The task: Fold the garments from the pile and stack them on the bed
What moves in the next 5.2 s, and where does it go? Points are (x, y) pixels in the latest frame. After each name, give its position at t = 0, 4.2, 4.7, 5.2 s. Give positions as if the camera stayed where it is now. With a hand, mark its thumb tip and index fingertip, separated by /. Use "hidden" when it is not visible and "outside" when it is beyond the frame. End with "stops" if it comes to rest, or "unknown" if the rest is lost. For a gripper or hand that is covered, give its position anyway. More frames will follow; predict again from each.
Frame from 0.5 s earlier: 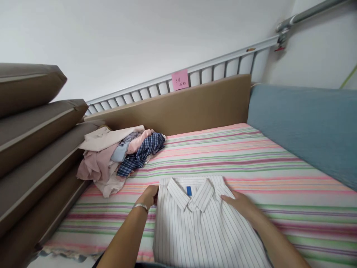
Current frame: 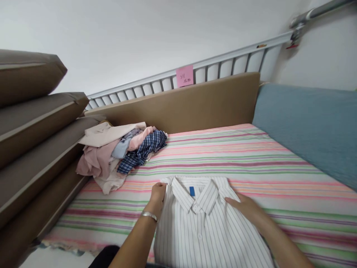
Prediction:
white pinstriped collared shirt: (205, 227) (206, 228) (197, 222) (227, 203)
left hand: (170, 184)/(168, 185) (161, 179)/(161, 182) (168, 194)/(164, 199) (195, 166)/(191, 165)
right hand: (226, 198)/(223, 192) (228, 191)/(224, 194) (224, 190)/(220, 189) (277, 194)/(268, 195)

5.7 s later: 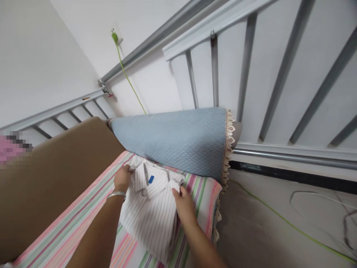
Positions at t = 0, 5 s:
white pinstriped collared shirt: (151, 208) outside

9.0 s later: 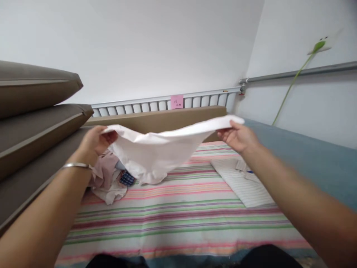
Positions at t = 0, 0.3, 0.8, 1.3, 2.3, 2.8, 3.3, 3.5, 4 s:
plain white shirt: (159, 151) (175, 149) (172, 199) (176, 203) (171, 204) (174, 206) (173, 206) (167, 204) (167, 204)
left hand: (108, 128)/(115, 130) (97, 159)/(104, 156) (121, 229)/(119, 230) (115, 237)/(110, 231) (135, 238)/(134, 222) (136, 240)/(134, 223) (136, 238)/(134, 224) (136, 238)/(134, 227) (135, 237)/(128, 221)
right hand: (231, 122)/(219, 124) (247, 148)/(237, 146) (229, 214)/(232, 220) (243, 219)/(242, 222) (188, 193)/(183, 190) (159, 174)/(157, 174) (197, 187)/(198, 189) (216, 212)/(216, 215) (228, 213)/(216, 208)

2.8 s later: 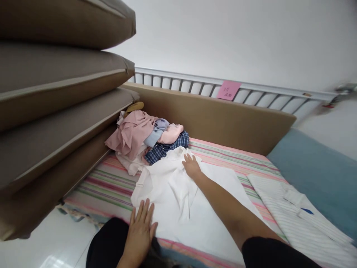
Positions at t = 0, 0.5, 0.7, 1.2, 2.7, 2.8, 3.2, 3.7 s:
plain white shirt: (192, 203) (194, 203) (186, 197) (186, 197) (187, 202) (187, 201) (187, 200) (203, 207)
left hand: (153, 222)/(154, 205) (153, 220)/(153, 205) (153, 220)/(152, 207) (152, 218)/(148, 199) (171, 153)/(167, 151) (171, 154)/(168, 153) (177, 136)/(174, 135) (190, 145)/(187, 140)
right hand: (186, 165)/(182, 163) (243, 203)/(241, 204) (259, 241)/(256, 243) (277, 250)/(256, 234) (242, 225)/(239, 212) stops

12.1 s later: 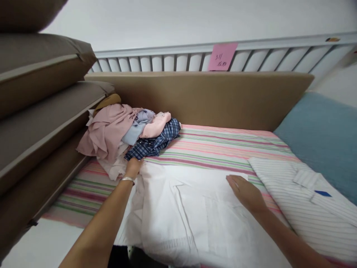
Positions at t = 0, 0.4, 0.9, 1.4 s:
plain white shirt: (195, 216) (194, 216) (194, 221) (193, 225)
left hand: (143, 158)/(140, 160) (149, 162)/(147, 164) (142, 251)/(141, 251) outside
right hand: (229, 179)/(226, 178) (217, 184)/(216, 174) outside/(191, 258) outside

